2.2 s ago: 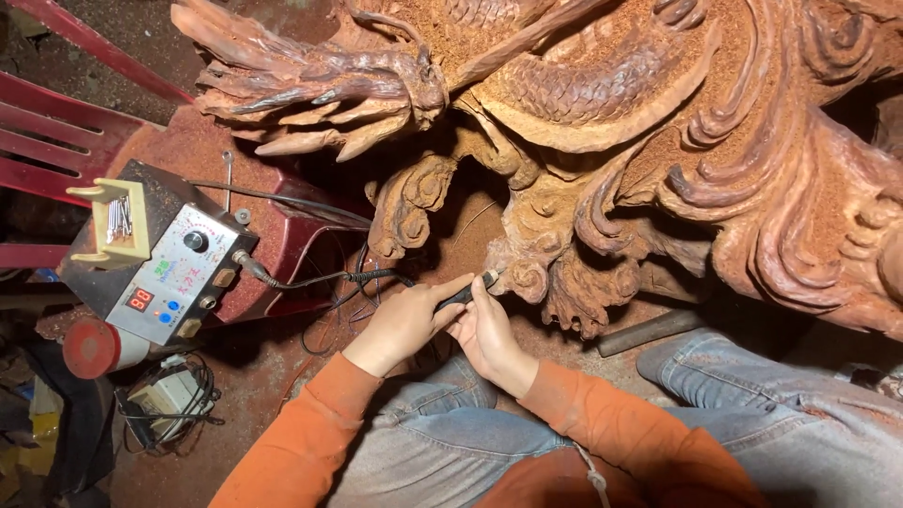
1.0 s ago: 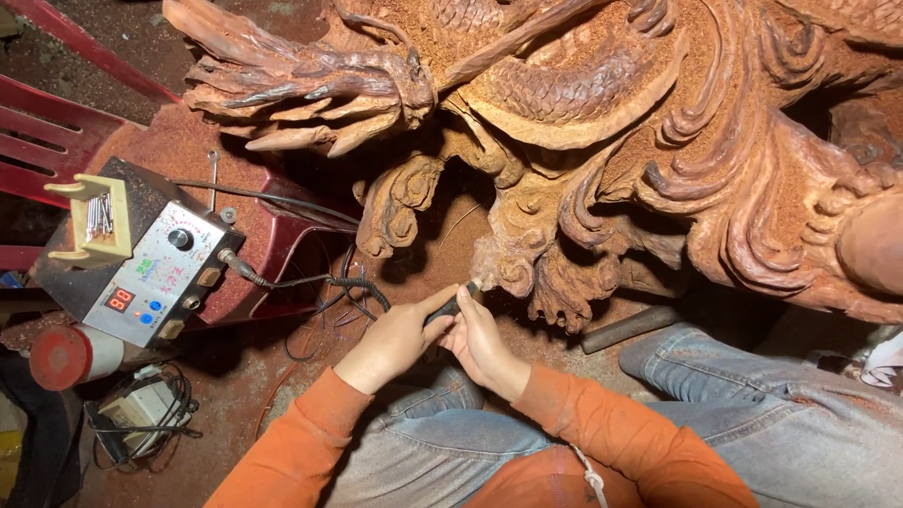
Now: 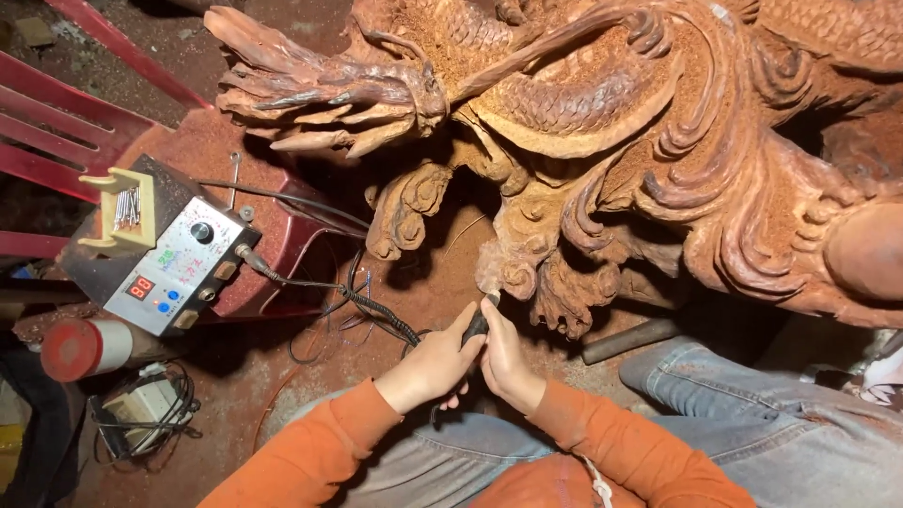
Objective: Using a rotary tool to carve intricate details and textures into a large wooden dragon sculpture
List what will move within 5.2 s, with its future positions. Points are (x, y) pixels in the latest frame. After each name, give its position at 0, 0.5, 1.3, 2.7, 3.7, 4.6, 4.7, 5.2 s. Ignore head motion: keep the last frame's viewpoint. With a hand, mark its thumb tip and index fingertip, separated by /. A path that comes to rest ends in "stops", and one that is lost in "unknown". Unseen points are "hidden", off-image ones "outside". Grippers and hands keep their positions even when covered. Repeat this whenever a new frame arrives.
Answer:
black rotary carving handpiece: (474, 327) (472, 328) (468, 328) (472, 318) (454, 262) stops
left hand: (483, 340)/(474, 311) (480, 341)/(468, 314) (476, 340)/(467, 315) (490, 337)/(484, 302) (446, 274)/(454, 250) stops
right hand: (487, 299)/(470, 310) (482, 303)/(467, 316) (479, 304)/(466, 318) (486, 297)/(473, 303) (468, 254)/(451, 254) stops

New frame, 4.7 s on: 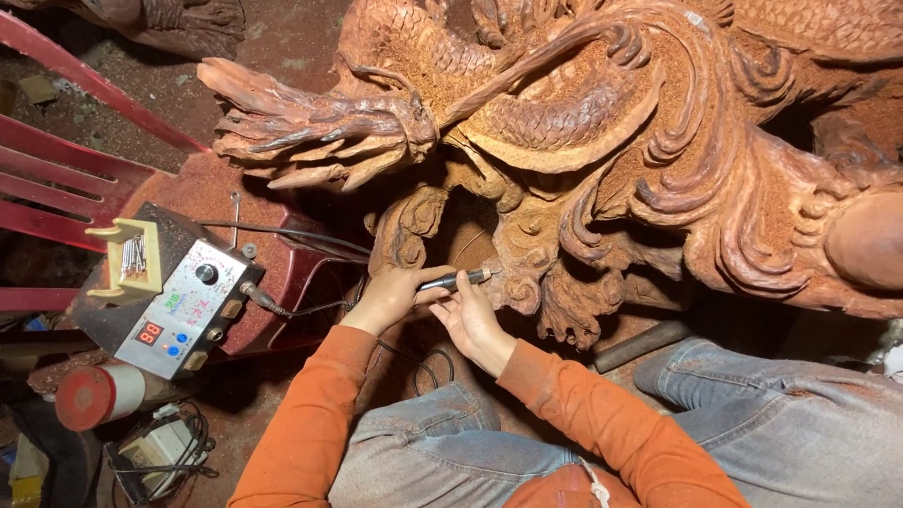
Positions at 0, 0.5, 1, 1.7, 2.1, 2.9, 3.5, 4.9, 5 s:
black rotary carving handpiece: (453, 281) (454, 283) (448, 287) (442, 275) (456, 278) (450, 288) (468, 317) (498, 361) (497, 361)
left hand: (444, 297)/(452, 271) (447, 297)/(455, 273) (442, 300)/(449, 276) (434, 287)/(440, 267) (444, 292)/(453, 272) (439, 300)/(445, 282) (455, 328)/(470, 309) (505, 388)/(493, 330) (504, 386)/(491, 328)
right hand: (466, 272)/(453, 274) (467, 272)/(455, 275) (463, 276)/(451, 281) (458, 300)/(458, 280) outside (449, 335)/(449, 335) (473, 306)/(467, 320) (499, 329)/(479, 346) (496, 327)/(476, 344)

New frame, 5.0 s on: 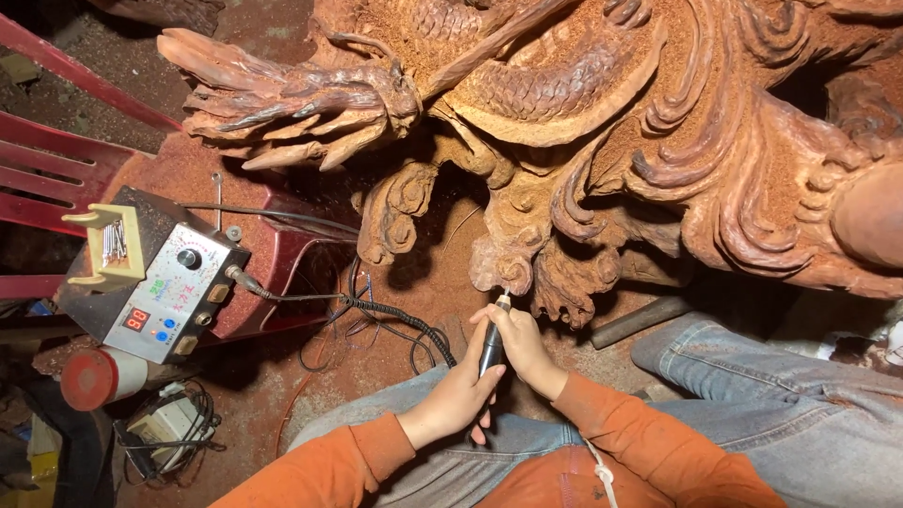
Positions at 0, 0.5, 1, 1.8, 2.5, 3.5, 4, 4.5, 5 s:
black rotary carving handpiece: (492, 343) (484, 338) (476, 334) (457, 339) (437, 314) (450, 279) (447, 296) (466, 317) (479, 312)
left hand: (499, 369)/(486, 310) (490, 363)/(478, 307) (477, 355)/(476, 306) (457, 361)/(458, 304) (441, 336)/(441, 290) (451, 290)/(456, 266) (446, 308)/(452, 283) (465, 334)/(470, 296) (478, 329)/(485, 291)
right hand: (492, 308)/(472, 326) (484, 303)/(463, 324) (488, 300)/(463, 322) (470, 304)/(455, 329) (445, 288)/(432, 303) (469, 266)/(447, 267) (466, 277)/(447, 291) (471, 298)/(460, 316) (485, 289)/(472, 306)

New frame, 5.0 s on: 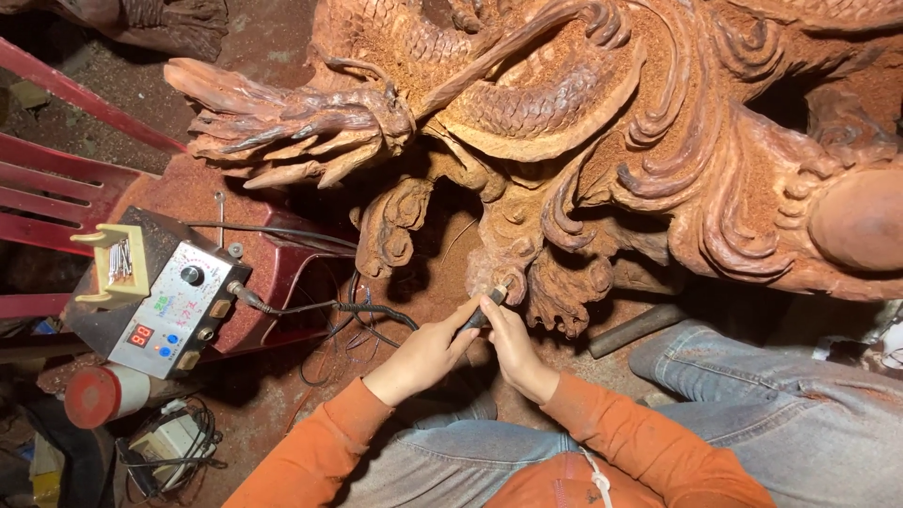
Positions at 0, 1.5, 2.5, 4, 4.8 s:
black rotary carving handpiece: (476, 317) (464, 312) stops
left hand: (474, 334)/(481, 298) (462, 323)/(475, 298) stops

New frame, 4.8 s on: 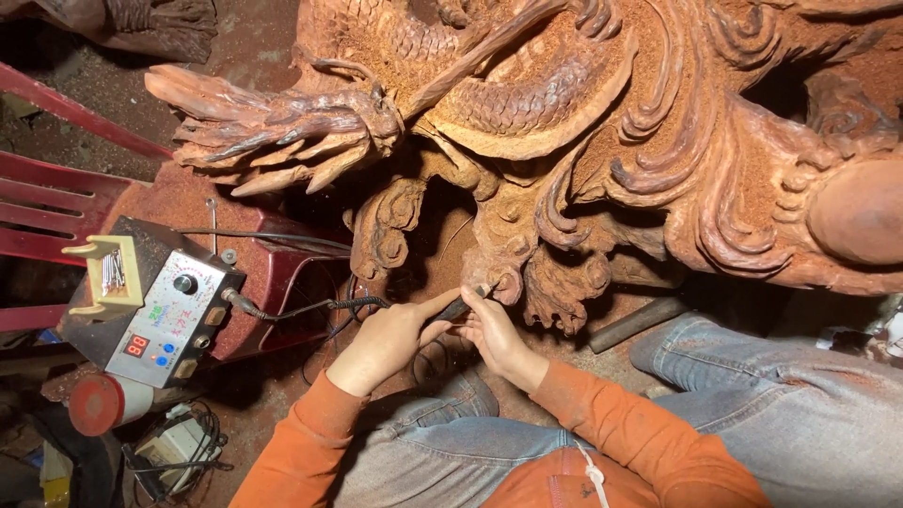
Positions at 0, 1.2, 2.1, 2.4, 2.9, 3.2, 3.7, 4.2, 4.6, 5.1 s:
black rotary carving handpiece: (453, 308) (460, 297) (463, 297) (467, 294) (464, 292) (457, 296) (475, 318) (478, 323) (479, 313) (480, 307)
left hand: (448, 324)/(457, 294) (453, 311)/(465, 284) (450, 311)/(463, 286) (455, 304)/(472, 280) (444, 300)/(466, 275) (443, 314)/(458, 282) (471, 342)/(472, 305) (474, 348)/(476, 300) (475, 335)/(478, 289) (480, 327)/(482, 289)
right hand: (464, 287)/(453, 299) (480, 277)/(456, 288) (477, 278)/(450, 289) (492, 272)/(461, 272) (479, 272)/(449, 275) (471, 280)/(446, 286) (475, 296)/(460, 308) (486, 298)/(457, 312) (488, 294)/(467, 310) (481, 287)/(467, 298)

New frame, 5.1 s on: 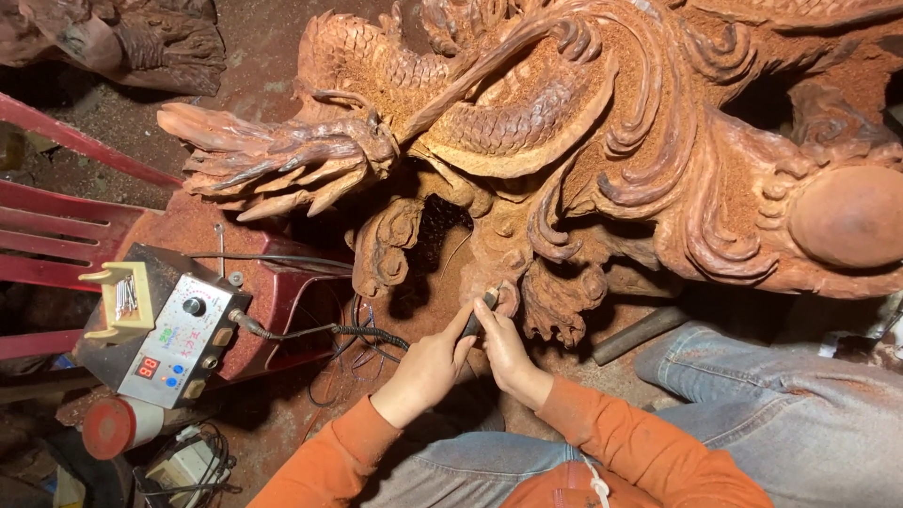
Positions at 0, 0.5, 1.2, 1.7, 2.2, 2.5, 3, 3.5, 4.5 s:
black rotary carving handpiece: (473, 322) (473, 322) (477, 320) (493, 369) (431, 335) (436, 294) (435, 281) (435, 277) (445, 280)
left hand: (472, 341)/(473, 304) (472, 340)/(475, 306) (473, 339)/(477, 305) (486, 406)/(485, 333) (428, 358)/(432, 323) (428, 311)/(426, 289) (426, 295)/(430, 276) (424, 293)/(421, 279) (434, 294)/(434, 273)
right hand: (474, 302)/(462, 313) (473, 298)/(461, 308) (476, 295)/(464, 312) (497, 336)/(489, 361) (429, 325)/(427, 341) (429, 289)/(425, 291) (429, 275)/(434, 273) (433, 272)/(427, 279) (443, 273)/(442, 272)

